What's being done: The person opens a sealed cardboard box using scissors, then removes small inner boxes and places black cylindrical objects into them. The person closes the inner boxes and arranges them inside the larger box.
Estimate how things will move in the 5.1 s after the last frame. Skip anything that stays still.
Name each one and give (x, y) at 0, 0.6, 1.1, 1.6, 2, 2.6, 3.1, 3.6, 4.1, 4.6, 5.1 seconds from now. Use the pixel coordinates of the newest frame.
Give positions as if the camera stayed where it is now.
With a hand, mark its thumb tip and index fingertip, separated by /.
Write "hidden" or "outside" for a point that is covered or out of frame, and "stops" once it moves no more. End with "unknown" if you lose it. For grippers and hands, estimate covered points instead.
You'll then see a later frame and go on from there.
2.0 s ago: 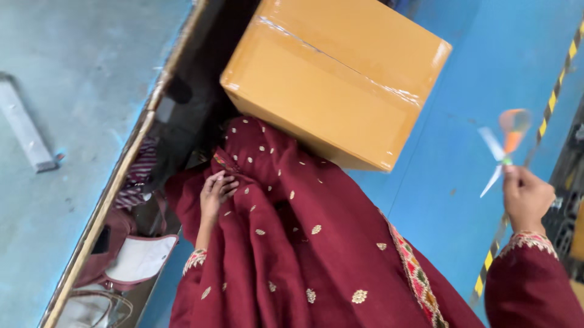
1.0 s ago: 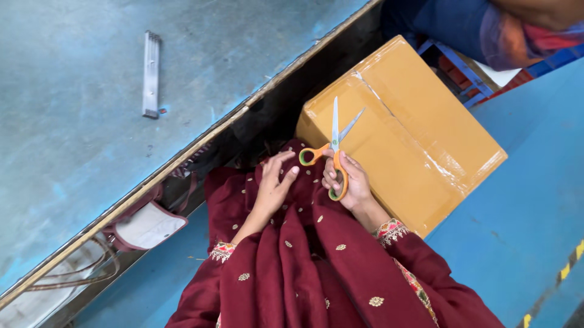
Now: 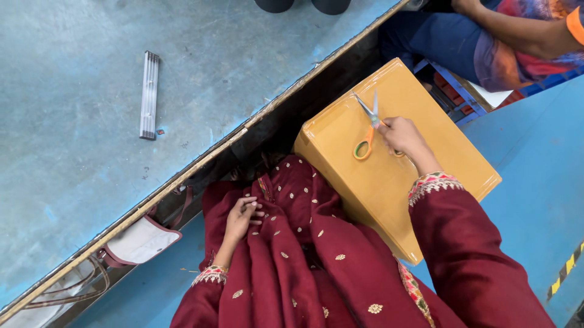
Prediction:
orange-handled scissors: (375, 126) (357, 128) (355, 126) (357, 124) (359, 115) (371, 105) (379, 105) (373, 106) (373, 105) (416, 134) (298, 168)
left hand: (256, 198)/(259, 191) (261, 195)/(262, 190) (262, 196)/(264, 191) (259, 198)/(259, 190) (264, 198)/(266, 191) (274, 197)/(272, 190) (280, 194)/(278, 188) (279, 198)/(276, 192) (279, 196)/(276, 189) (274, 202)/(273, 196) (216, 134)/(213, 126)
right hand: (375, 125)/(380, 136) (358, 119)/(355, 130) (353, 117)/(350, 126) (353, 120)/(353, 126) (357, 108)/(357, 120) (371, 109)/(383, 104) (378, 109)/(384, 102) (366, 104)/(377, 98) (366, 106)/(385, 96) (405, 135)/(403, 142) (297, 176)/(292, 172)

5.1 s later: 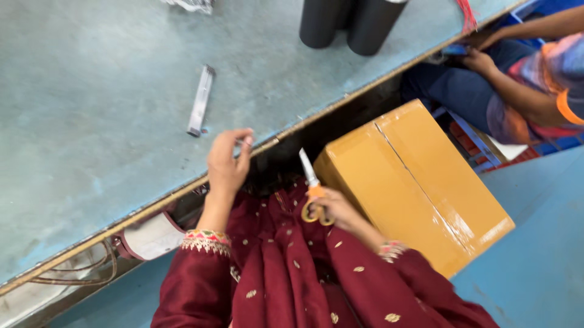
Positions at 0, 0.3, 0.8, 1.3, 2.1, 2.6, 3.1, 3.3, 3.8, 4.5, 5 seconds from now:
orange-handled scissors: (314, 187) (296, 172) hidden hidden (300, 129) (300, 129) (300, 129) hidden hidden hidden hidden
large taped cardboard box: (412, 187) (412, 187) (412, 187) (412, 187) (410, 194) (411, 197) (406, 200) (412, 204) (410, 192) (418, 187) (411, 183)
left hand: (249, 142)/(247, 135) (243, 134)/(225, 117) (248, 132)/(228, 117) (241, 137)/(220, 120) (234, 134)/(218, 120) (242, 137)/(226, 121) (241, 138)/(229, 126) (242, 138)/(229, 127) (236, 141)/(221, 128) (321, 162)/(321, 162) (312, 110)/(303, 101)
right hand: (312, 195)/(308, 191) (288, 164)/(286, 164) (278, 110)/(278, 108) (283, 176)/(283, 170) (399, 159)/(406, 174) (382, 175)/(390, 176) (386, 174)/(398, 180) (380, 188)/(398, 190) (391, 182)/(398, 186) (393, 182)/(401, 181) (393, 199)/(401, 199)

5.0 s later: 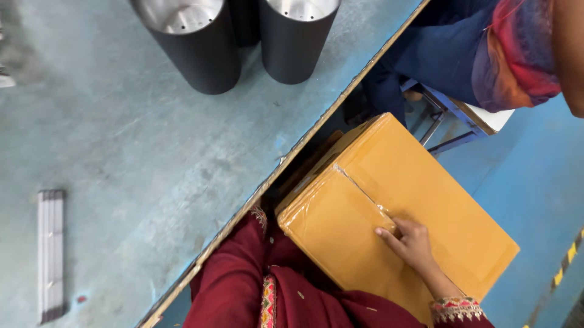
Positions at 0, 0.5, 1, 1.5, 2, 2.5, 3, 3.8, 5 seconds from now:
orange-handled scissors: hidden hidden (270, 214) (271, 200) (284, 192) (298, 179) (304, 182) (277, 267) (308, 169)
left hand: (255, 131)/(240, 123) (263, 150)/(252, 140) (234, 206)/(238, 200) (246, 187)/(245, 184) (260, 180)/(254, 175) (282, 163)/(276, 161) (297, 165)/(290, 161) (264, 258)/(256, 247) (318, 143)/(308, 128)
right hand: (377, 230)/(387, 222) (378, 231)/(387, 217) (372, 216)/(380, 205) (372, 215)/(383, 202) (374, 215)/(386, 204) (374, 215)/(388, 199) (374, 215)/(389, 201) (377, 213)/(387, 202) (376, 223)/(396, 207)

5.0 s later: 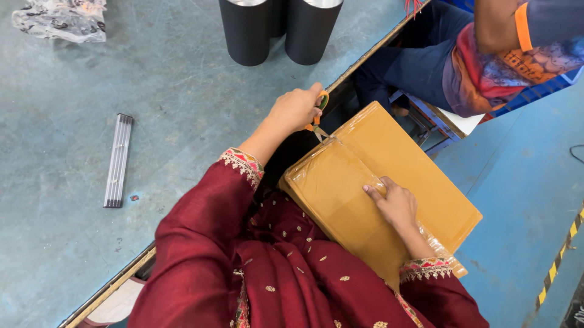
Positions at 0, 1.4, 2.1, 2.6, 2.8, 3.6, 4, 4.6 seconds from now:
orange-handled scissors: (314, 122) (237, 161) (308, 131) (313, 119) (312, 119) (259, 128) (214, 180) (193, 242)
large taped cardboard box: (381, 196) (381, 197) (378, 197) (379, 195) (380, 195) (381, 196) (377, 209) (363, 223)
left hand: (321, 112)/(314, 99) (217, 153)/(206, 152) (310, 125)/(301, 116) (316, 104)/(309, 95) (315, 104)/(307, 98) (244, 119)/(233, 117) (190, 179)/(179, 180) (168, 240)/(160, 240)
right hand: (365, 188)/(382, 180) (369, 184)/(376, 181) (370, 186)/(384, 178) (370, 189)/(384, 181) (369, 189)/(382, 181) (369, 182)/(381, 173) (343, 225)/(358, 218) (285, 263)/(311, 234)

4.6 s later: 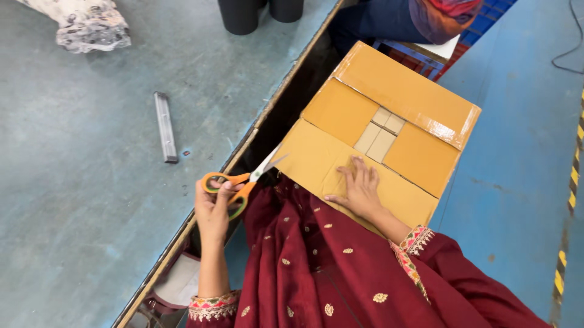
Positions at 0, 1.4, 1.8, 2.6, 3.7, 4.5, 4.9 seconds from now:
orange-handled scissors: (246, 181) (293, 155) (280, 172) (321, 58) (312, 62) stops
large taped cardboard box: (383, 139) (387, 122) (388, 124) (390, 119) stops
left hand: (226, 182)/(219, 185) (277, 157)/(272, 159) (263, 174)/(259, 177) (320, 46)/(311, 42) (308, 47)/(301, 47) stops
right hand: (326, 197)/(341, 167) (360, 112)/(373, 88) (367, 94)/(363, 73) (366, 96)/(373, 83) (372, 95)/(376, 85) (372, 98)/(377, 92) (372, 97)/(379, 93)

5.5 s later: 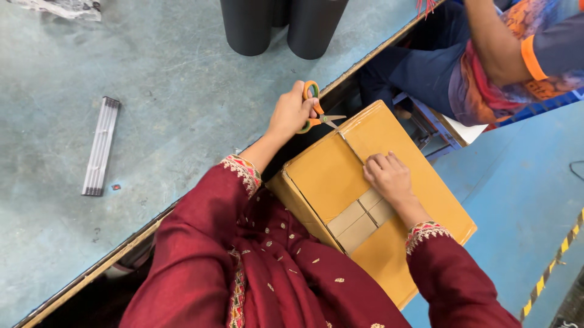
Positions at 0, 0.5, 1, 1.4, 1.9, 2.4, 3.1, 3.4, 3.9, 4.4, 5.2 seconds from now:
orange-handled scissors: (318, 115) (322, 108) (338, 105) (343, 91) (298, 123) (256, 152) (251, 152) (237, 155) (249, 220) (259, 158) hidden
left hand: (314, 98)/(308, 98) (318, 94)/(310, 91) (343, 91)/(335, 80) (347, 81)/(341, 68) (283, 115)/(275, 104) (235, 143)/(228, 145) (229, 146)/(222, 145) (218, 151)/(208, 147) (218, 227)/(233, 225) (248, 142)/(242, 145) (249, 211)/(249, 207)
right hand: (366, 165)/(371, 164) (362, 169)/(364, 158) (364, 167)/(363, 160) (369, 164)/(368, 158) (380, 153)/(385, 144) (371, 160)/(367, 140) (358, 185)/(374, 163) (302, 255)/(308, 243) (303, 216)/(312, 201) (300, 219)/(311, 197) (298, 221)/(311, 200)

